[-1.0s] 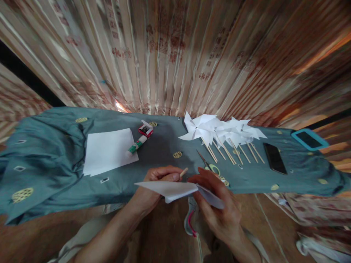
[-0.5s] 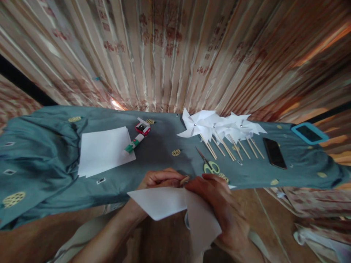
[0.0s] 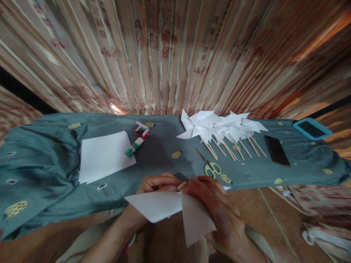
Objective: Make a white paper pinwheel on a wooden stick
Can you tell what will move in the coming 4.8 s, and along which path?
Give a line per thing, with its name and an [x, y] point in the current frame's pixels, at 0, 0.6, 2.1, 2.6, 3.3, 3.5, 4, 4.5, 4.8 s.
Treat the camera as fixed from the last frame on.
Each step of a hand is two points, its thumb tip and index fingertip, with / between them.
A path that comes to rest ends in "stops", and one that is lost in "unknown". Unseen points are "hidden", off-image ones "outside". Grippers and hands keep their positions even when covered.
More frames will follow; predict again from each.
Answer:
white paper pinwheel head: [178, 207] [177, 207] [176, 209] [176, 208] [177, 208] [176, 207] [173, 183] [171, 187] [167, 213]
wooden stick: [180, 186] [178, 186] [178, 186] [178, 187] [178, 189] [178, 190] [175, 187] [171, 184] [169, 182]
left hand: [180, 187]/[181, 191] [179, 187]/[179, 192] [177, 188]/[180, 193] [177, 190]/[180, 194] [177, 193]/[180, 190] [177, 193]/[180, 191] [178, 187]/[177, 186] [176, 190]/[174, 187] [173, 186]/[172, 185]
right hand: [199, 207]/[186, 185] [197, 210]/[189, 181] [196, 208]/[186, 181] [196, 206]/[187, 181] [195, 206]/[185, 183] [194, 206]/[188, 182] [177, 183]/[178, 177] [176, 189]/[176, 180] [187, 210]/[175, 193]

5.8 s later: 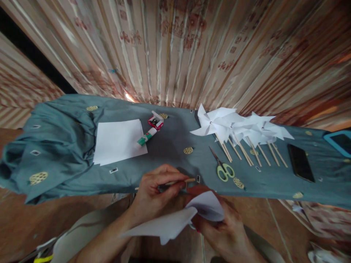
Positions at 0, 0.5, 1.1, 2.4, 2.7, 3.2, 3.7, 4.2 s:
white paper pinwheel head: [185, 216] [183, 215] [180, 218] [183, 222] [184, 224] [192, 234] [192, 239] [197, 230]
wooden stick: [167, 185] [171, 182] [175, 176] [169, 180] [169, 182] [173, 188] [170, 182] [180, 192]
left hand: [185, 184]/[192, 180] [188, 180]/[191, 177] [183, 175]/[185, 173] [192, 181]/[187, 184] [196, 184]/[193, 181] [181, 179]/[189, 171] [178, 176]/[182, 165] [190, 185]/[185, 183]
right hand: [194, 209]/[189, 194] [199, 207]/[191, 184] [194, 209]/[186, 191] [198, 216]/[193, 189] [199, 216]/[195, 191] [213, 227]/[206, 202] [211, 229]/[205, 206] [215, 223]/[216, 201]

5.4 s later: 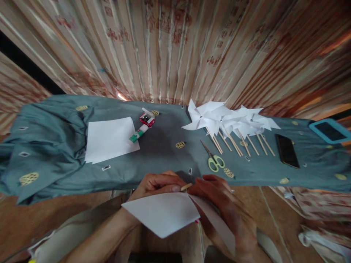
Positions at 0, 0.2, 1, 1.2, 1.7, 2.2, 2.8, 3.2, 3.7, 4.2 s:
white paper pinwheel head: [183, 210] [184, 210] [184, 182] [180, 179] [170, 179] [159, 180] stops
wooden stick: [184, 188] [185, 188] hidden hidden hidden [140, 228] [140, 227] [145, 227] [145, 228] [149, 225]
left hand: [184, 189]/[186, 194] [183, 188]/[187, 193] [183, 184]/[184, 186] [182, 186]/[180, 189] [176, 192]/[172, 186] [164, 191]/[162, 186] [160, 190]/[157, 194] [161, 187]/[156, 195] [161, 187]/[156, 193] [162, 184]/[154, 194]
right hand: [199, 206]/[194, 185] [199, 206]/[195, 186] [187, 184]/[185, 175] [181, 181]/[181, 177] [172, 182]/[173, 174] [161, 182]/[162, 174] [157, 179]/[159, 173] [157, 180]/[162, 176] [161, 177]/[166, 179] [161, 177]/[166, 179]

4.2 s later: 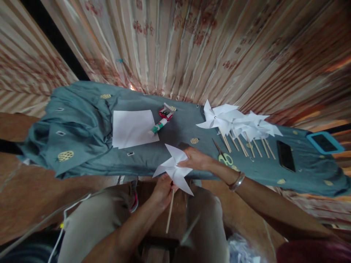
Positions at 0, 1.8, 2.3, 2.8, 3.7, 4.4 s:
white paper pinwheel head: [175, 167] [193, 170] [202, 179] [207, 182] [202, 180] [181, 170]
wooden stick: [172, 204] [181, 185] [193, 168] [198, 171] [197, 171] [172, 204]
left hand: [183, 172]/[174, 180] [195, 168]/[191, 171] [190, 172]/[190, 171] [195, 176]/[193, 177] [193, 175]/[193, 177] [188, 177]/[185, 175]
right hand: [179, 166]/[184, 168] [197, 168]/[197, 171] [211, 179]/[205, 171] [214, 180]/[206, 172] [210, 177]/[205, 172] [182, 168]/[182, 169]

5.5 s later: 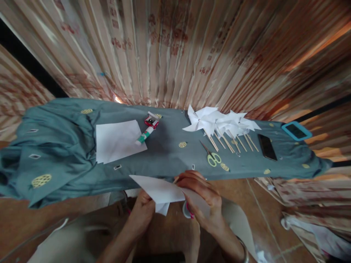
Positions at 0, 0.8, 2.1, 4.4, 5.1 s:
white paper pinwheel head: [171, 194] [171, 196] [169, 176] [178, 195] [179, 195]
wooden stick: [176, 180] hidden [159, 217] [182, 178] hidden
right hand: [184, 193]/[176, 188] [184, 190]/[178, 190] [171, 175]/[173, 176] [192, 195]/[186, 187] [191, 191]/[186, 187]

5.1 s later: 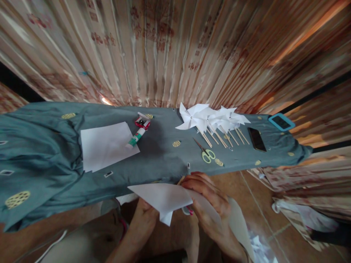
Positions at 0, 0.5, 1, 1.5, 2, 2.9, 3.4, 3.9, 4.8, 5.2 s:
white paper pinwheel head: [174, 199] [176, 182] [162, 177] [159, 176] stops
wooden stick: hidden hidden [151, 220] [152, 219] [153, 219] [157, 216] [157, 217] [158, 218] [158, 223] [158, 222]
right hand: [186, 194]/[181, 190] [179, 180]/[180, 184] [165, 175]/[168, 179] [162, 174]/[165, 174] [162, 174]/[164, 170] [163, 173]/[163, 167] [162, 174]/[162, 167] [162, 174]/[163, 170] [161, 174]/[164, 168] [162, 174]/[164, 167]

